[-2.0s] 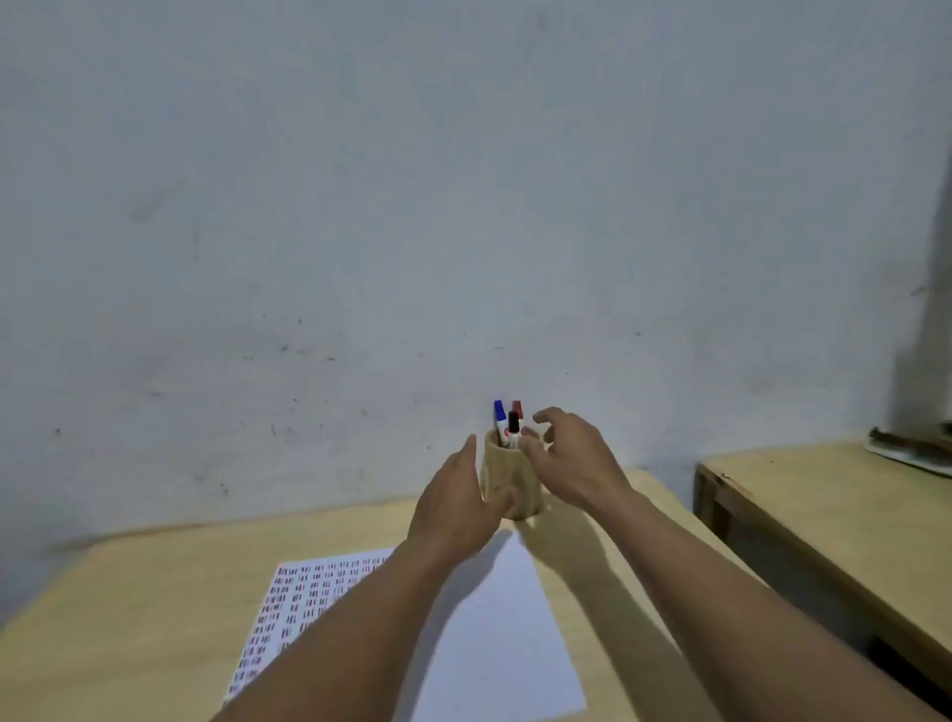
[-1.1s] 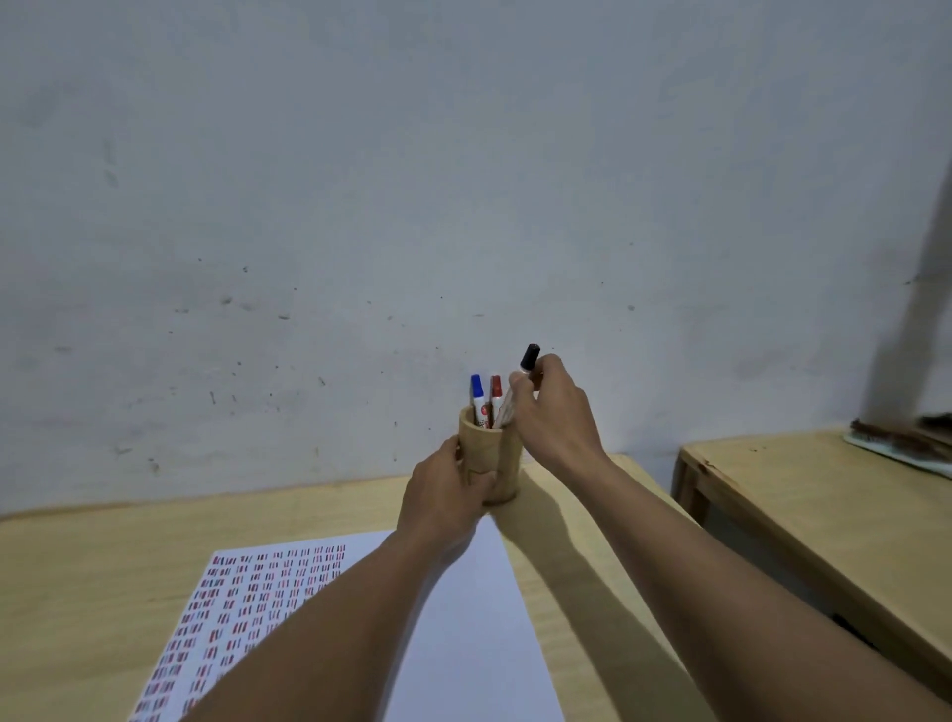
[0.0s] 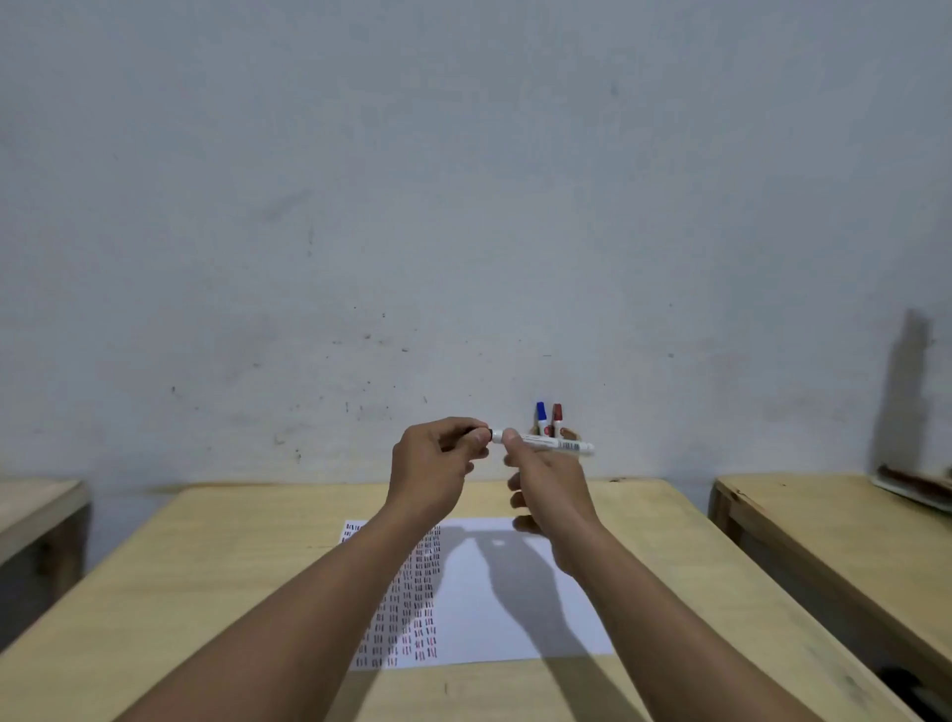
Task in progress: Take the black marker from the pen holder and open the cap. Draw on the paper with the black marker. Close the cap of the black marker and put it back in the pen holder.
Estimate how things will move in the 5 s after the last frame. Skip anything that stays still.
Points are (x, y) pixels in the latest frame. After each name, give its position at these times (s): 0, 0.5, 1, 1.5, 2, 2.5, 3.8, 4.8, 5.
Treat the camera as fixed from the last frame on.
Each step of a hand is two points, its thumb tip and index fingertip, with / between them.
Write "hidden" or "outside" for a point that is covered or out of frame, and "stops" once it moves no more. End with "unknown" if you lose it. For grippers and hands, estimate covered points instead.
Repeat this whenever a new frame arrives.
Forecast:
black marker with white barrel: (538, 442) (470, 461) (451, 476) (461, 483) (464, 526) (459, 531) (465, 520) (467, 493) (473, 496)
black marker cap: (483, 435) (409, 461) (300, 515) (284, 542) (284, 542) (284, 542) hidden (402, 494) (408, 496)
left hand: (480, 438)/(488, 439) (408, 446)/(415, 459) (296, 517)/(302, 517) (273, 543)/(270, 507) (271, 587)/(280, 550) (272, 592)/(279, 553) (286, 541)/(304, 522) (393, 489)/(401, 488) (402, 486)/(409, 484)
right hand: (507, 435)/(496, 462) (428, 448)/(420, 461) (412, 468)/(405, 483) (422, 488)/(413, 502) (426, 546)/(437, 566) (423, 553)/(437, 582) (431, 522)/(425, 532) (434, 481)/(428, 495) (440, 486)/(436, 492)

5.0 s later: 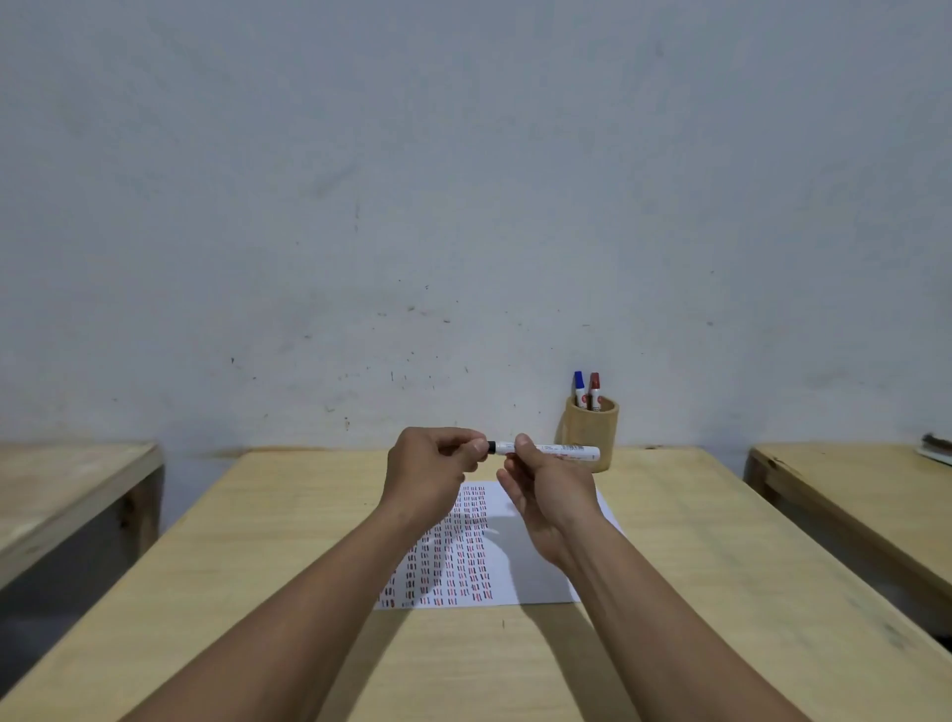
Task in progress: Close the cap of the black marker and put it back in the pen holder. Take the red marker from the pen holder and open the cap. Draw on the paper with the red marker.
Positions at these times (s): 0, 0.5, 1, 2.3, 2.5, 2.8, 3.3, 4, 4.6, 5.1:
black marker with white barrel: (543, 450) (577, 414) (621, 362) (579, 398) stops
black marker cap: (488, 447) (551, 401) (633, 317) (576, 380) stops
red marker with white barrel: (595, 399) (595, 399) (595, 399) (609, 383) (614, 367) (604, 377) (575, 409) (579, 424) (536, 440) (518, 457)
red marker cap: (595, 381) (595, 381) (595, 381) (617, 353) (623, 331) (593, 342) (551, 400) (517, 415) (436, 461) (380, 493)
left hand: (481, 439)/(489, 436) (544, 383)/(544, 378) (598, 428)/(556, 397) (601, 440)/(582, 424) (597, 428)/(565, 408) (549, 396)/(544, 373) (541, 392)/(551, 391) (502, 407)/(515, 414) (405, 461)/(406, 456) (374, 493)/(371, 466)
right hand: (513, 441)/(509, 446) (574, 420)/(565, 417) (619, 339)/(614, 352) (609, 369)/(616, 365) (614, 346)/(621, 340) (597, 362)/(596, 358) (570, 408)/(567, 393) (529, 408)/(523, 420) (495, 446)/(498, 450) (486, 469)/(481, 476)

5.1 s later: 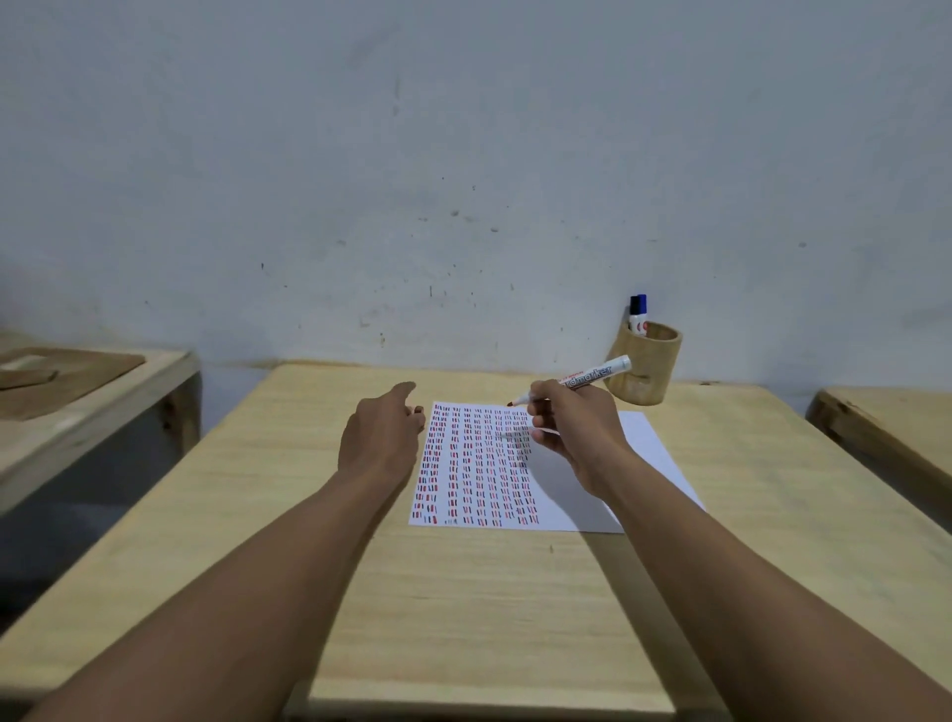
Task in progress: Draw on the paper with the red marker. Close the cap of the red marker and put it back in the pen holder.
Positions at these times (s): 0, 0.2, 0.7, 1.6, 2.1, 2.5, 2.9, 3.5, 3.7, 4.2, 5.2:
red marker with white barrel: (573, 381) (578, 387) (582, 412) (580, 415) (592, 397) (584, 392) (617, 374) (633, 357) (636, 348) (642, 337) (635, 330)
red marker cap: (418, 411) (418, 417) (418, 417) (418, 417) (452, 401) (484, 387) (538, 374) (572, 357) (588, 339) (628, 303) (631, 312)
left hand: (412, 411)/(409, 383) (398, 415)/(403, 401) (408, 444)/(408, 415) (410, 445)/(408, 417) (421, 414)/(431, 401) (480, 379)/(485, 382) (530, 366)/(541, 368) (563, 347)/(573, 355) (581, 325)/(592, 336) (613, 288)/(620, 307) (653, 373)/(640, 348)
right hand: (535, 392)/(529, 399) (541, 401)/(536, 414) (548, 430)/(553, 450) (545, 433)/(554, 456) (553, 398)/(551, 409) (558, 383)/(550, 398) (585, 358)/(578, 372) (602, 340)/(601, 349) (626, 329)/(661, 315) (644, 341)/(647, 362) (666, 321)/(657, 312)

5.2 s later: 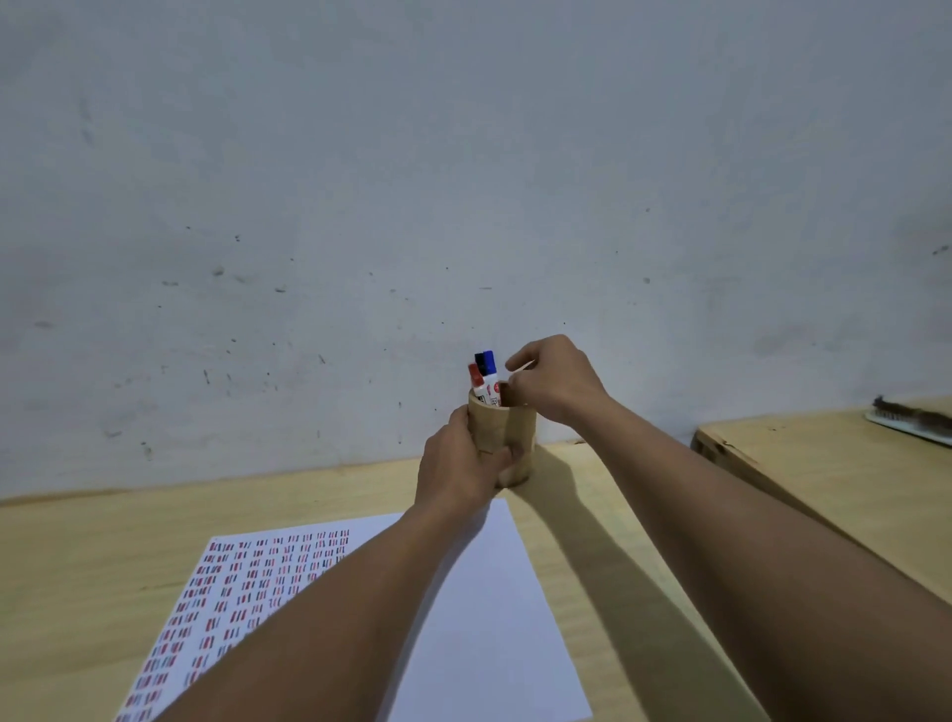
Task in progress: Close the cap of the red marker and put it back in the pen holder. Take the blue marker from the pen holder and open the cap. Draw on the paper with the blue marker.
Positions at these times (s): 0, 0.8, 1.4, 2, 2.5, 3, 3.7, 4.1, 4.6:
blue marker with white barrel: (495, 387) (492, 387) (495, 385) (515, 345) (441, 387) (432, 414) (368, 492) (400, 496) (395, 539)
blue marker cap: (488, 362) (483, 362) (485, 358) (498, 279) (392, 376) (339, 408) (144, 566) (160, 571) (160, 571)
left hand: (508, 449)/(491, 418) (513, 446)/(487, 414) (515, 447)/(489, 414) (465, 421)/(436, 386) (392, 376)/(407, 365) (328, 399)/(344, 399) (144, 575)/(157, 551) (122, 582)/(138, 534) (112, 638)/(141, 575)
right hand: (515, 382)/(507, 370) (501, 387)/(499, 392) (491, 382)/(493, 384) (503, 299)/(506, 299) (442, 389)/(430, 378) (362, 389)/(353, 417) (311, 488)/(309, 509) (344, 514)/(350, 531) (354, 570)/(369, 601)

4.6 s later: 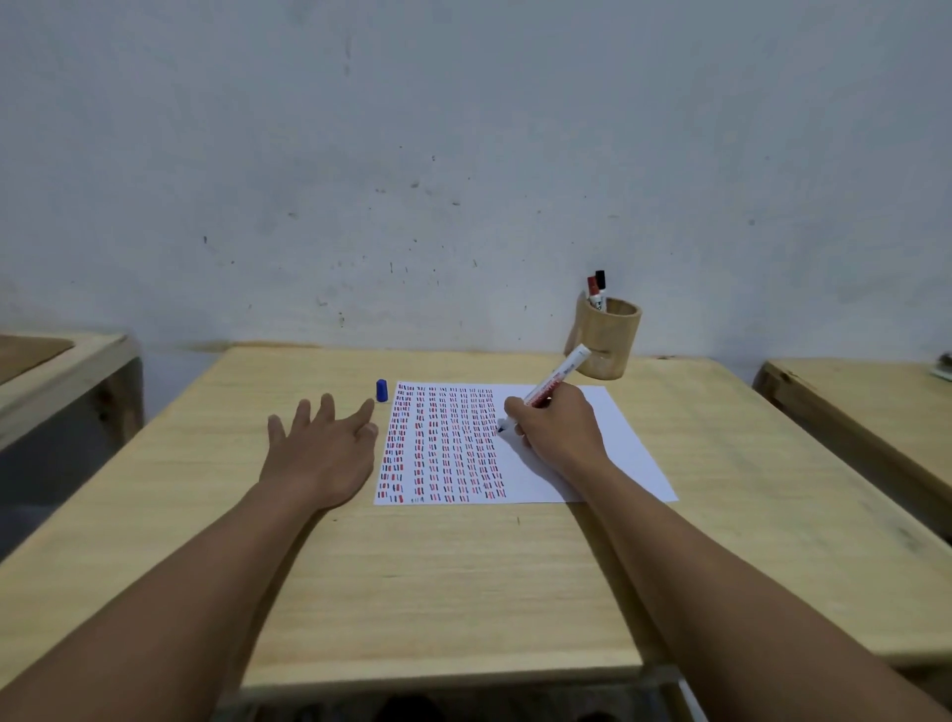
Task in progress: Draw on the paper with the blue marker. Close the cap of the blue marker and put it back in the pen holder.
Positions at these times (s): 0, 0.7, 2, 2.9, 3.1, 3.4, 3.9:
blue marker with white barrel: (547, 386) (545, 388) (553, 360) (580, 330) (569, 320) (598, 285) (639, 257)
blue marker cap: (381, 390) (381, 390) (454, 360) (534, 325) (534, 309) (574, 252) (660, 203)
left hand: (366, 420)/(366, 393) (368, 424)/(368, 395) (449, 347)/(456, 349) (532, 318)/(537, 320) (534, 293)/(535, 299) (548, 260)/(554, 290) (616, 346)/(568, 304)
right hand: (515, 404)/(521, 426) (512, 405)/(524, 429) (524, 353)/(519, 365) (560, 314)/(593, 313) (570, 326)/(557, 315) (591, 281)/(587, 291) (651, 228)/(651, 225)

